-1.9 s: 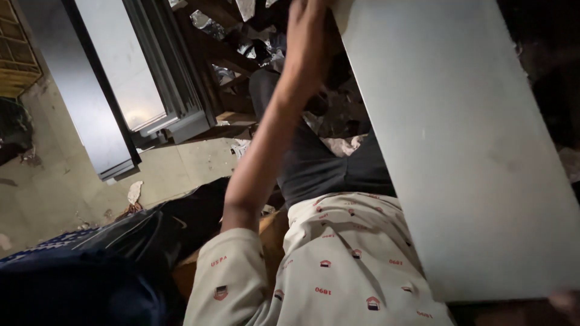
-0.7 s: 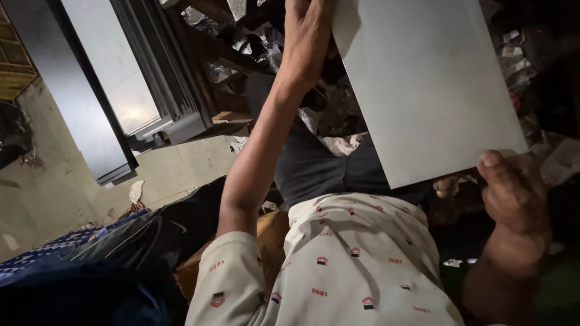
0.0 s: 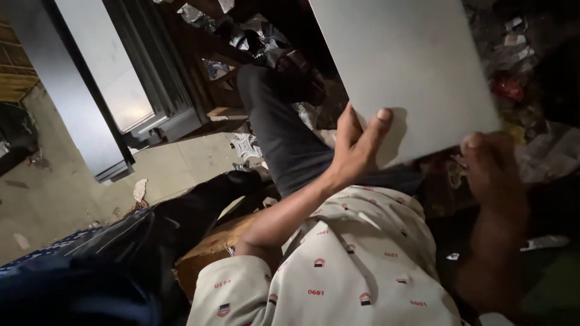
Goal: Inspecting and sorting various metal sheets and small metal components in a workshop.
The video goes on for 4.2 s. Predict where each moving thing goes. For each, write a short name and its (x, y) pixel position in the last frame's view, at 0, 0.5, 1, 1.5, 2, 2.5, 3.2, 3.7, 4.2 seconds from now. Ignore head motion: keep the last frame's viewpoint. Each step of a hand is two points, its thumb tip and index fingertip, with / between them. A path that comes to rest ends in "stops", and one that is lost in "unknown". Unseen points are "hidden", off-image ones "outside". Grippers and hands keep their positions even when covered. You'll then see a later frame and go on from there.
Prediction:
wide light gray metal sheet: (399, 59) (391, 33) (401, 6) outside outside outside outside outside outside
left hand: (384, 114)/(383, 97) (344, 6)/(354, 15) (357, 8)/(367, 13) outside outside (358, 9)/(358, 10) outside outside outside
right hand: (464, 146)/(455, 147) (496, 147)/(447, 144) (432, 125)/(409, 131) (403, 123)/(392, 125) (403, 122)/(393, 123) (401, 119)/(395, 118) (403, 124)/(396, 122) (402, 125)/(396, 122) (403, 120)/(397, 121)

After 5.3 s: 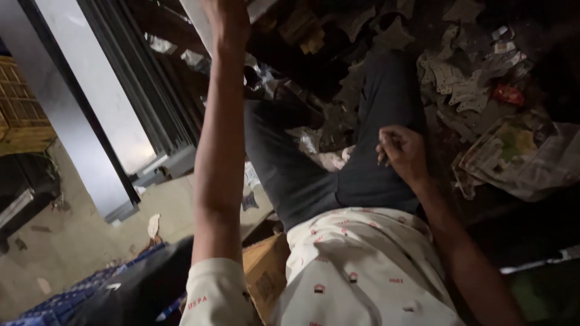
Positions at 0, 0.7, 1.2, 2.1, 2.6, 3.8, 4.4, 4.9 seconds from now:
wide light gray metal sheet: (260, 6) outside outside hidden hidden hidden hidden hidden
left hand: outside outside outside/(267, 8) (336, 133)/(336, 134) (338, 134)/(337, 133) (338, 136)/(333, 131) (336, 136)/(334, 134) (328, 141)/(333, 137)
right hand: (383, 135)/(377, 133) (377, 144)/(374, 141) (372, 138)/(371, 140) (364, 134)/(366, 132) (365, 132)/(367, 131) (355, 134)/(358, 131) (344, 133)/(348, 130) (344, 132)/(348, 129)

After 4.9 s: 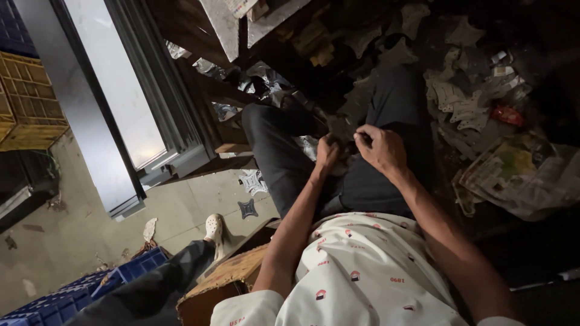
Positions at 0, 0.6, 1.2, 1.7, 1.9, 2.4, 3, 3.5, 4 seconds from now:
long shiny gray metal sheet: (82, 109) (82, 109) (82, 109) (82, 109) (82, 109) (82, 109) (82, 109) (82, 109) (77, 147)
left hand: (336, 144)/(341, 141) (338, 137)/(340, 133) (345, 140)/(342, 138) (339, 138)/(334, 132) (340, 139)/(337, 133) (337, 136)/(333, 131) (201, 75)/(189, 70) (143, 159)/(107, 158) (161, 194)/(117, 201)
right hand: (355, 134)/(359, 132) (354, 133)/(357, 133) (353, 137)/(357, 136) (343, 138)/(347, 133) (341, 136)/(344, 133) (350, 130)/(351, 129) (350, 132)/(350, 132) (351, 129)/(351, 127) (340, 134)/(341, 132)

